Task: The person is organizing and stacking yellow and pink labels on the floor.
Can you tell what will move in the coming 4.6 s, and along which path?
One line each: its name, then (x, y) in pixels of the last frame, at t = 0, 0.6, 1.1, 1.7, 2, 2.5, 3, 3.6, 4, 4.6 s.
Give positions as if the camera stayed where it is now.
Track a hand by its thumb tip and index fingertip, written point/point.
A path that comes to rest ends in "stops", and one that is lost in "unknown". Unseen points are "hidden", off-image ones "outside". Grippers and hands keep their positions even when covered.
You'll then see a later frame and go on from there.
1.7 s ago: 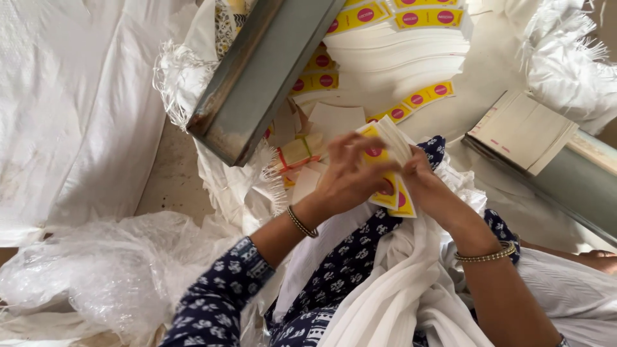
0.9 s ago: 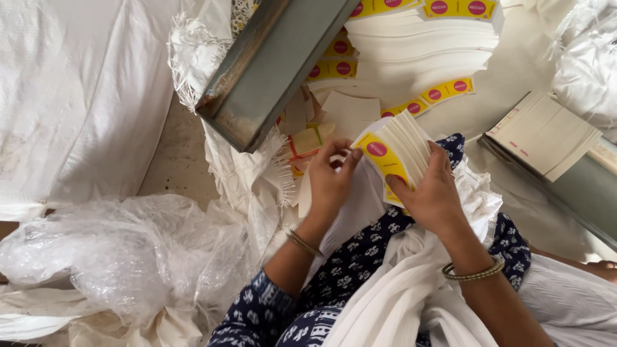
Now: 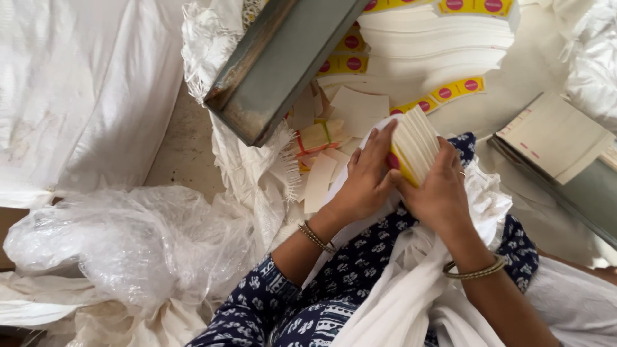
thick stack of yellow and pink labels: (415, 147) (403, 147) (403, 153) (404, 153) (403, 154) (407, 150) (404, 155) (422, 166) (419, 162) (408, 156)
single yellow and pink label: hidden hidden (365, 187) (390, 223) (386, 197) hidden hidden hidden hidden hidden
left hand: (386, 157)/(378, 119) (323, 188)/(305, 154) (351, 181)/(366, 181) (386, 216)/(385, 215) (387, 193)/(396, 192) (394, 166)/(386, 141) (304, 144)/(350, 116) (421, 141)/(416, 120) (417, 146)/(412, 124) (388, 163)/(412, 128)
right hand: (395, 178)/(439, 135) (388, 167)/(431, 132) (391, 168)/(434, 131) (392, 169)/(429, 128) (395, 170)/(430, 128) (400, 191)/(428, 129) (392, 174)/(414, 136) (483, 173)/(479, 139) (426, 181)/(452, 121) (394, 174)/(430, 136)

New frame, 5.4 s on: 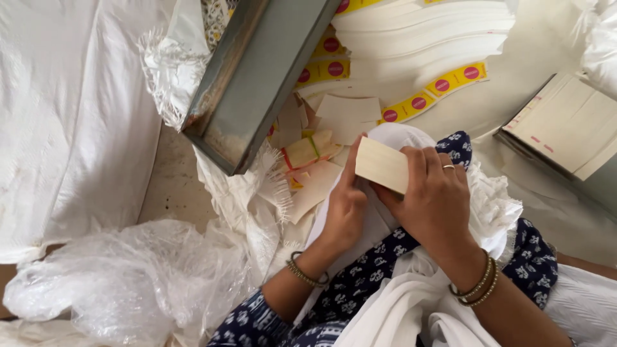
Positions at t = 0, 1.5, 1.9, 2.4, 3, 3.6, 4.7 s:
thick stack of yellow and pink labels: (395, 169) outside outside outside hidden hidden hidden
left hand: (335, 185)/(339, 135) outside (605, 187)/outside (600, 185)/outside (582, 153)/outside (497, 3)/outside outside
right hand: (375, 183)/(406, 151) outside outside outside outside outside outside

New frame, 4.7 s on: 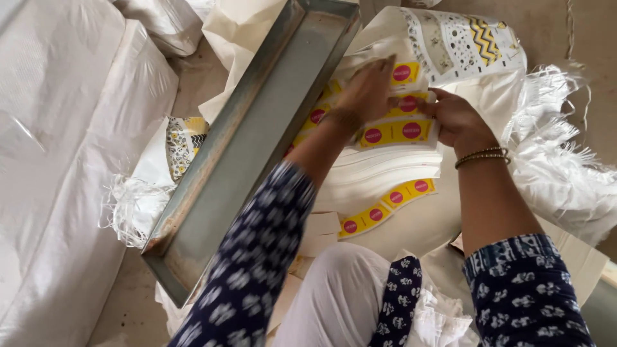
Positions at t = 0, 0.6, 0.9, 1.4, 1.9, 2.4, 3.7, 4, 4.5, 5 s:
thin stack of yellow and pink labels: (395, 74) (378, 57) (372, 68) (419, 172) (346, 321) (327, 333) (608, 302) (606, 294) hidden hidden
left hand: (401, 101)/(392, 60) (376, 71)/(364, 30) (312, 99)/(304, 78) (321, 113)/(302, 79) (313, 313)/(317, 301) (288, 332)/(293, 289) (594, 327)/(594, 307) (581, 327)/(612, 305) (440, 159)/(433, 123) (428, 139)/(422, 115)
right hand: (415, 101)/(412, 93) (362, 82)/(362, 73) (363, 73)/(375, 64) (407, 173)/(410, 161) (373, 345)/(393, 308) (344, 333)/(341, 313) (604, 289)/(604, 295) (606, 283)/(595, 278) outside (477, 144)/(453, 139)

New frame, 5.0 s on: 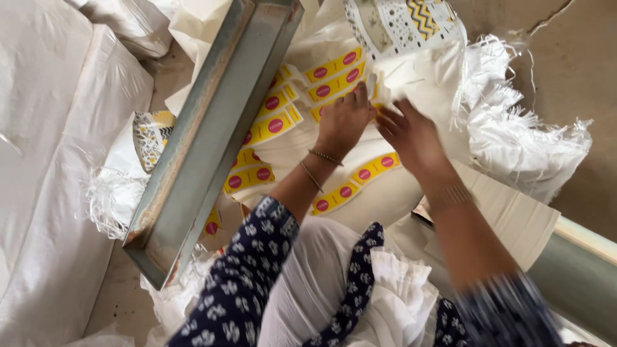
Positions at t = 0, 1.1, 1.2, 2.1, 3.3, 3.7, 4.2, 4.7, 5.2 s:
thin stack of yellow and pink labels: (335, 66) (329, 53) (327, 54) (334, 61) (334, 55) (329, 60) (317, 260) (298, 269) (300, 271)
left hand: (370, 107)/(361, 84) (295, 83)/(279, 48) (296, 83)/(279, 49) (346, 62)/(353, 41) (279, 101)/(257, 65) (276, 103)/(251, 67) (287, 252)/(292, 241) (210, 269)/(233, 232) (285, 273)/(285, 254)
right hand: (409, 106)/(392, 105) (343, 65)/(356, 59) (345, 65)/(355, 58) (360, 83)/(361, 75) (325, 55)/(334, 49) (320, 64)/(321, 56) (310, 277)/(319, 243) (294, 282)/(297, 265) (288, 282)/(294, 264)

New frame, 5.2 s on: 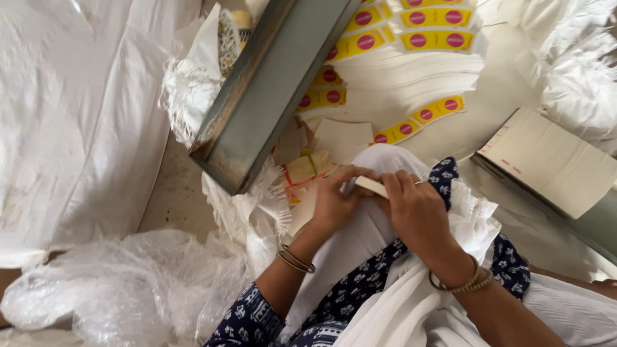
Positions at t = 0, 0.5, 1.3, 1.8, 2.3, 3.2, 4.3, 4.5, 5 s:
thin stack of yellow and pink labels: (384, 191) (616, 193) (606, 198) hidden hidden hidden hidden hidden hidden
bundle of yellow and pink labels: hidden hidden hidden (439, 6) (439, 6) outside (435, 15) (500, 1) (490, 89)
long empty grey metal tray: (281, 63) (281, 63) (281, 63) (281, 63) (281, 63) (281, 63) (292, 53) (292, 53) (299, 42)
left hand: (366, 192)/(370, 173) (489, 148)/(499, 108) (599, 223)/outside (472, 78)/(497, 6) (453, 53)/outside (459, 30)/outside (380, 20)/outside (381, 19)/outside outside
right hand: (378, 196)/(388, 179) (608, 180)/(602, 200) (612, 184)/(610, 184) outside (520, 108)/(512, 98) (516, 17)/(501, 14) (441, 13)/(457, 3) (499, 3)/outside (496, 86)/(518, 68)

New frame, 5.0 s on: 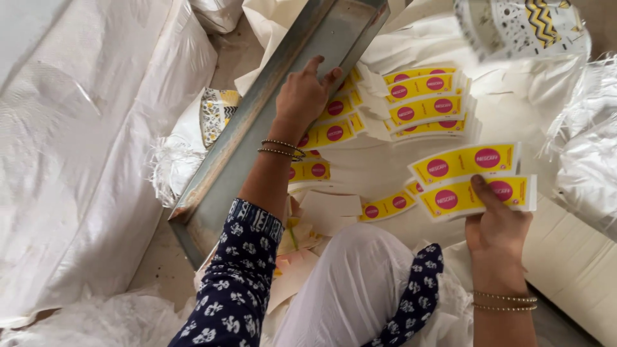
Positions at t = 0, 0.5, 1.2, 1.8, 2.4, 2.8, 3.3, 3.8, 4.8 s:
bundle of yellow and pink labels: (470, 180) (390, 265) (389, 301) (356, 323) (363, 306) (348, 301) (348, 299) (419, 295) outside
left hand: (338, 71)/(319, 60) (365, 253)/(361, 243) (350, 304)/(356, 282) (334, 329)/(345, 310) (312, 328)/(318, 282) (327, 301)/(326, 284) (291, 311)/(303, 256) (399, 298)/(407, 276) (611, 315)/outside
right hand: (473, 181)/(500, 162) (400, 260)/(411, 244) (408, 316)/(414, 295) outside/(381, 331) (362, 327)/(361, 296) (344, 335)/(354, 314) (342, 316)/(360, 289) (436, 345)/(447, 313) outside

